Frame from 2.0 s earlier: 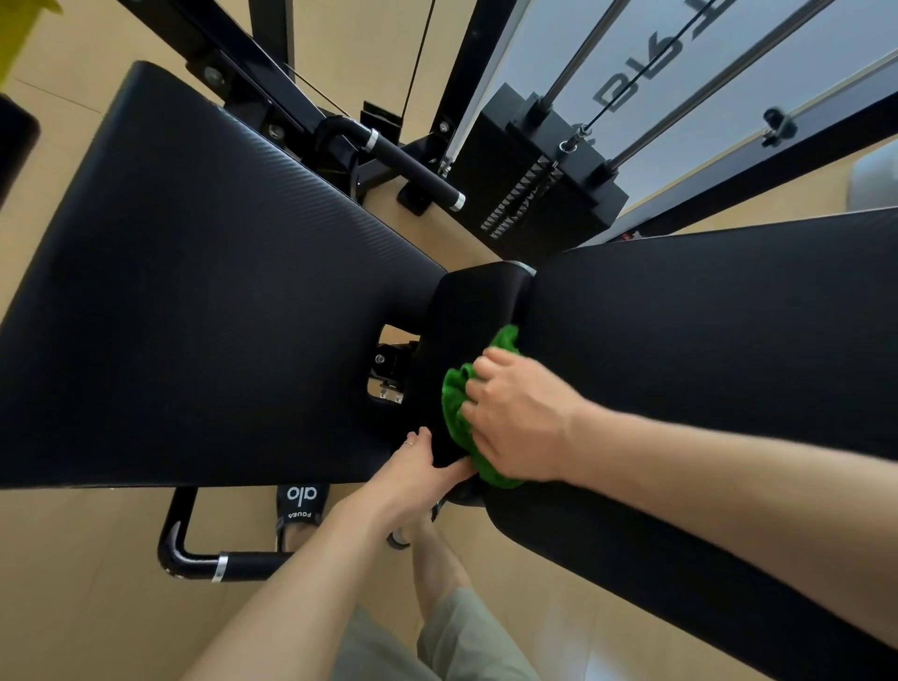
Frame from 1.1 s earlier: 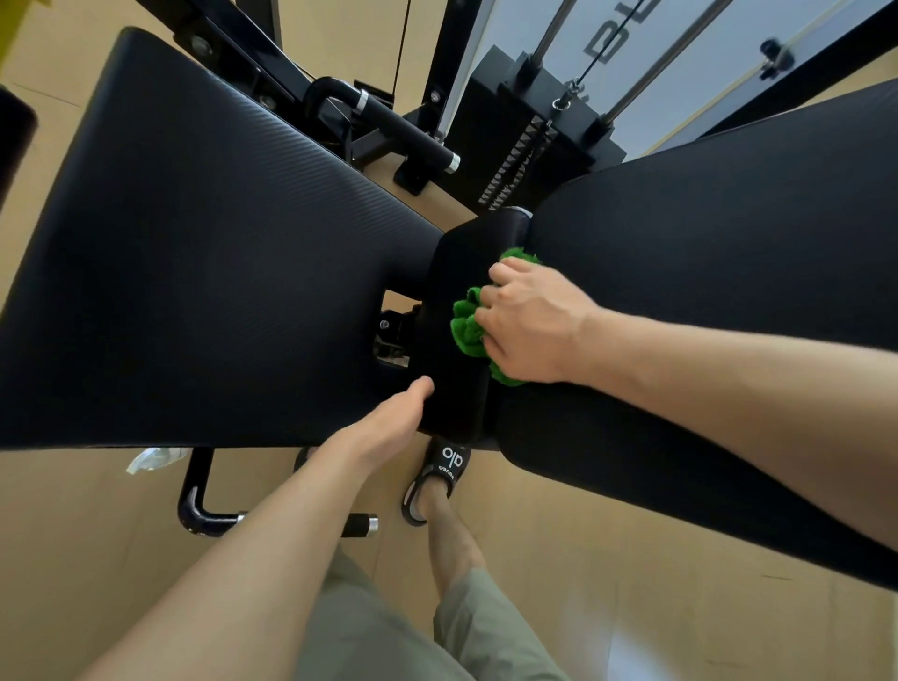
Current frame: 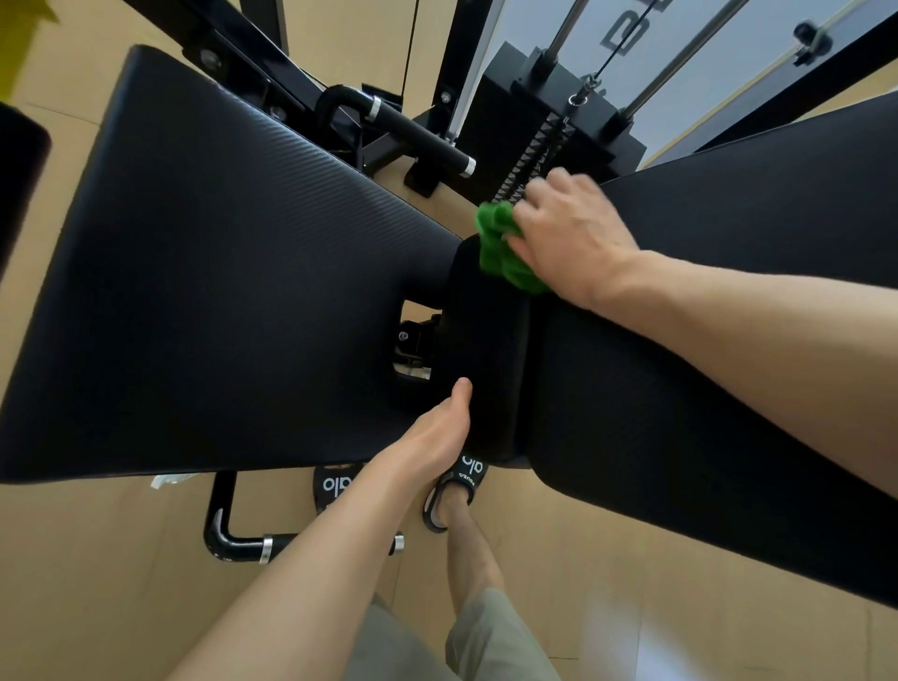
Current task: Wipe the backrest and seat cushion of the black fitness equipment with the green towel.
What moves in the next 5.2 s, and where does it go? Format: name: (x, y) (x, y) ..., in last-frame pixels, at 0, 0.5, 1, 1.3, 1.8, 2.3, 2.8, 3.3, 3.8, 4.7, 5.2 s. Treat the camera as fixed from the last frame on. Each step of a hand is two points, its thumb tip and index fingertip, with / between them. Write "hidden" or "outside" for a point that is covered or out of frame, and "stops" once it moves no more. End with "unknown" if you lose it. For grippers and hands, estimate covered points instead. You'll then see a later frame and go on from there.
green towel: (505, 247) (511, 227) (488, 223) (471, 306) (500, 221) (434, 366) (454, 256) (444, 272) (448, 372) (466, 412) (432, 406)
left hand: (465, 377)/(459, 394) (497, 359)/(461, 390) (454, 354)/(428, 351) (326, 305)/(328, 255) (327, 299)/(323, 252) stops
right hand: (512, 223)/(531, 212) (513, 258)/(514, 216) (461, 267)/(470, 263) (456, 344)/(453, 338) (458, 254)/(461, 241) (423, 419)/(425, 411) (438, 307)/(443, 311) (451, 281)/(461, 284) (441, 422)/(449, 427) (458, 472)/(446, 447) (428, 457)/(420, 443)

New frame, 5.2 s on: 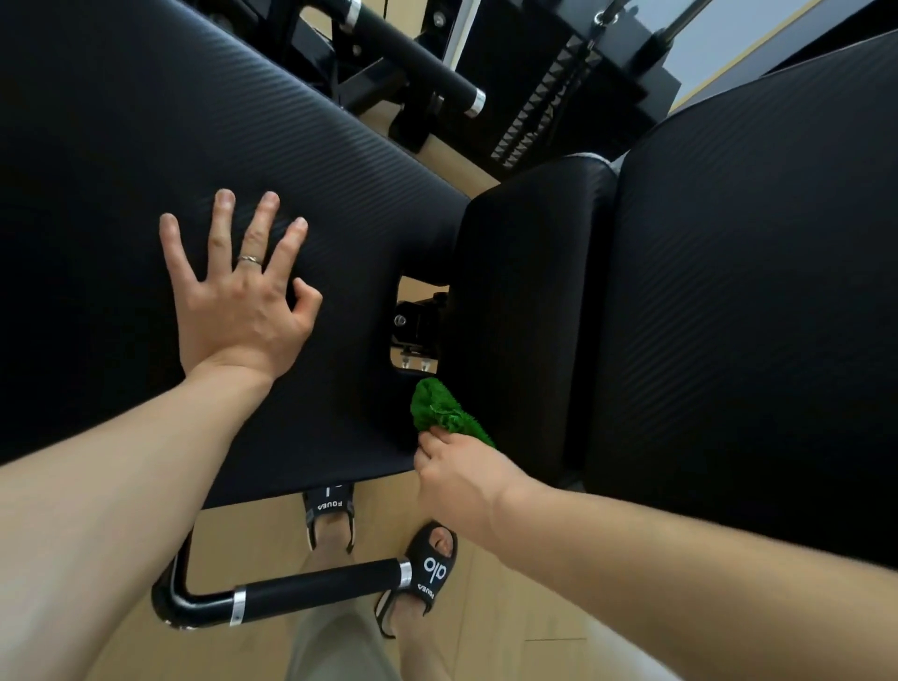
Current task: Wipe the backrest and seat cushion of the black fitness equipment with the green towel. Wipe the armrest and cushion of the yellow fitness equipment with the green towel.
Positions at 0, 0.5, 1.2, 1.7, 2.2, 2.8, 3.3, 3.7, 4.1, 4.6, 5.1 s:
green towel: (442, 410) (452, 372) (447, 365) (523, 185) (457, 216) (506, 187) (452, 320) (447, 492) (602, 666) outside outside
left hand: (300, 275)/(287, 213) (298, 274)/(287, 212) (298, 275)/(288, 213) (299, 275)/(287, 214) (295, 273)/(287, 213) (296, 275)/(286, 215) (296, 277)/(288, 219) (378, 315)/(363, 326) (583, 594)/(573, 545) outside outside
right hand: (441, 476)/(428, 456) (461, 377)/(458, 379) (468, 335)/(471, 342) (552, 169)/(531, 164) (456, 196)/(460, 195) (496, 236)/(488, 237) (437, 367)/(439, 373) (432, 423)/(416, 438) outside/(631, 613) outside outside

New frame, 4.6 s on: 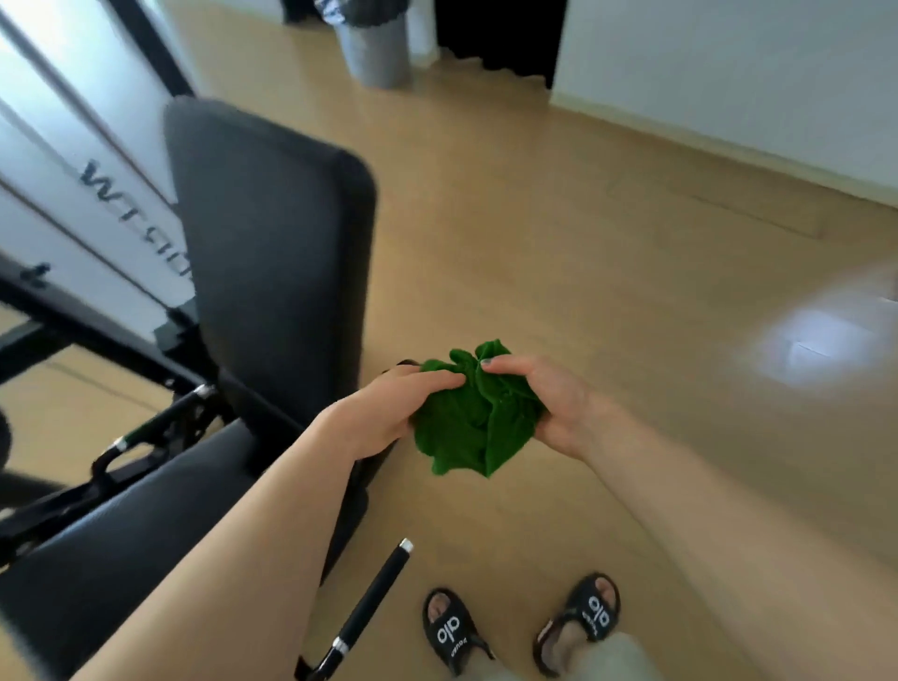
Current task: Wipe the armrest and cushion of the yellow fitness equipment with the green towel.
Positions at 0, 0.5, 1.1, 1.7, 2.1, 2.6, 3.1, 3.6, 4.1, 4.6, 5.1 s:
green towel: (474, 411) outside outside outside hidden hidden hidden hidden hidden hidden hidden
left hand: (465, 377)/(466, 383) outside outside outside unknown
right hand: (484, 367)/(473, 374) outside outside outside unknown

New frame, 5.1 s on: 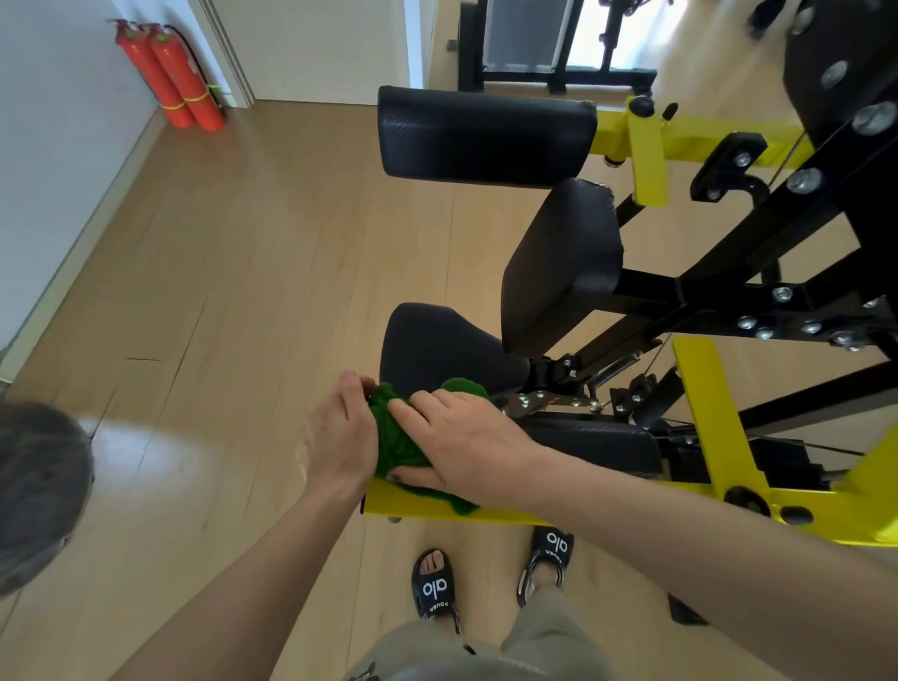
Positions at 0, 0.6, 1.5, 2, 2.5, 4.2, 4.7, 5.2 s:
green towel: (407, 438) (567, 443) hidden hidden (410, 422) (224, 307) (337, 219) (452, 129)
left hand: (346, 369)/(380, 387) (343, 379)/(376, 387) (328, 372)/(339, 357) (334, 375)/(333, 357) (335, 374)/(336, 359) (168, 263)/(214, 282) unknown
right hand: (387, 468)/(392, 406) (493, 398)/(511, 422) unknown

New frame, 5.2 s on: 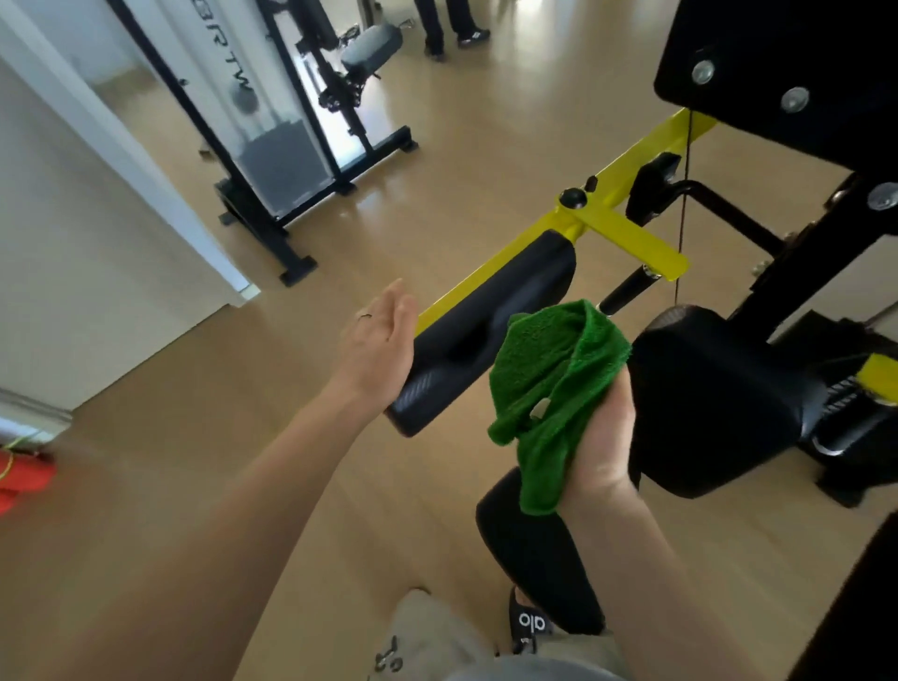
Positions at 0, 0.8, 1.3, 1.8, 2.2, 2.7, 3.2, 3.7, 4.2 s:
green towel: (556, 390) (543, 236) (511, 267) (554, 300) (458, 409) (436, 351) (460, 309) (440, 336) (859, 427)
left hand: (404, 297)/(400, 276) (451, 281)/(477, 282) (468, 289)/(471, 268) (466, 286)/(470, 275) (463, 282)/(469, 278) (458, 286)/(467, 283) (447, 280)/(467, 289) (453, 275)/(472, 290) (635, 243)/(646, 223)
right hand: (607, 348)/(541, 330) (536, 238)/(564, 226) (493, 273)/(516, 252) (589, 258)/(551, 269) (488, 369)/(443, 383) (399, 354)/(433, 339) (432, 324)/(463, 302) (455, 340)/(463, 316) outside

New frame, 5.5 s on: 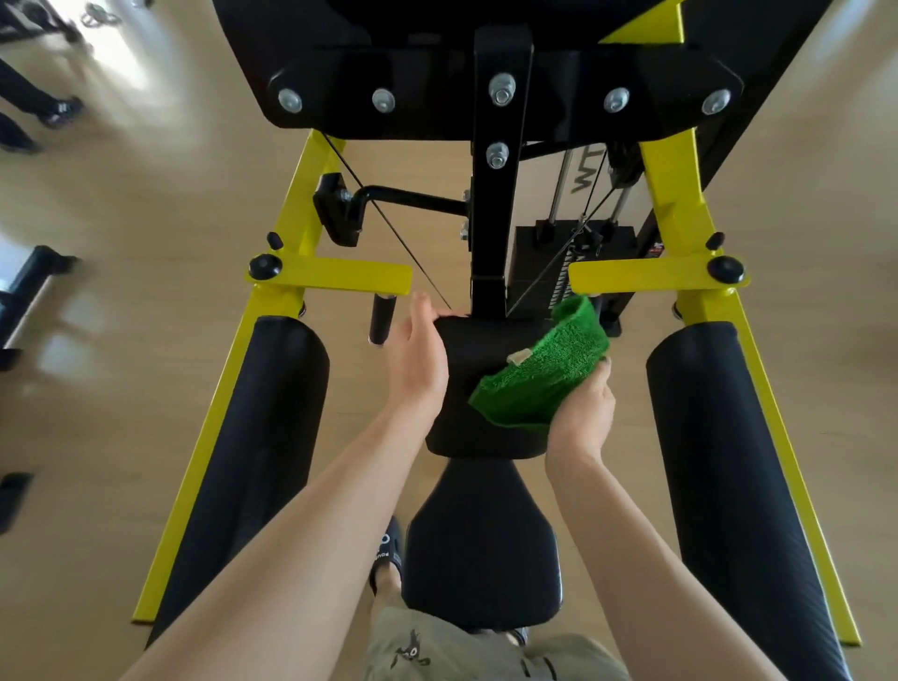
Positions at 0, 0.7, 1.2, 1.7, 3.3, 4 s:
green towel: (544, 372) (463, 354) (554, 397) (549, 443) (503, 440) (454, 356)
left hand: (421, 289)/(438, 303) (369, 296)/(446, 316) (431, 296)/(447, 326) (428, 308)/(445, 331) (435, 312)/(454, 324) (434, 317)/(446, 344)
right hand: (608, 357)/(575, 351) (446, 390)/(410, 361) (593, 378)/(567, 367) (558, 423)/(550, 408) (503, 448)/(489, 424) (476, 347)/(481, 380)

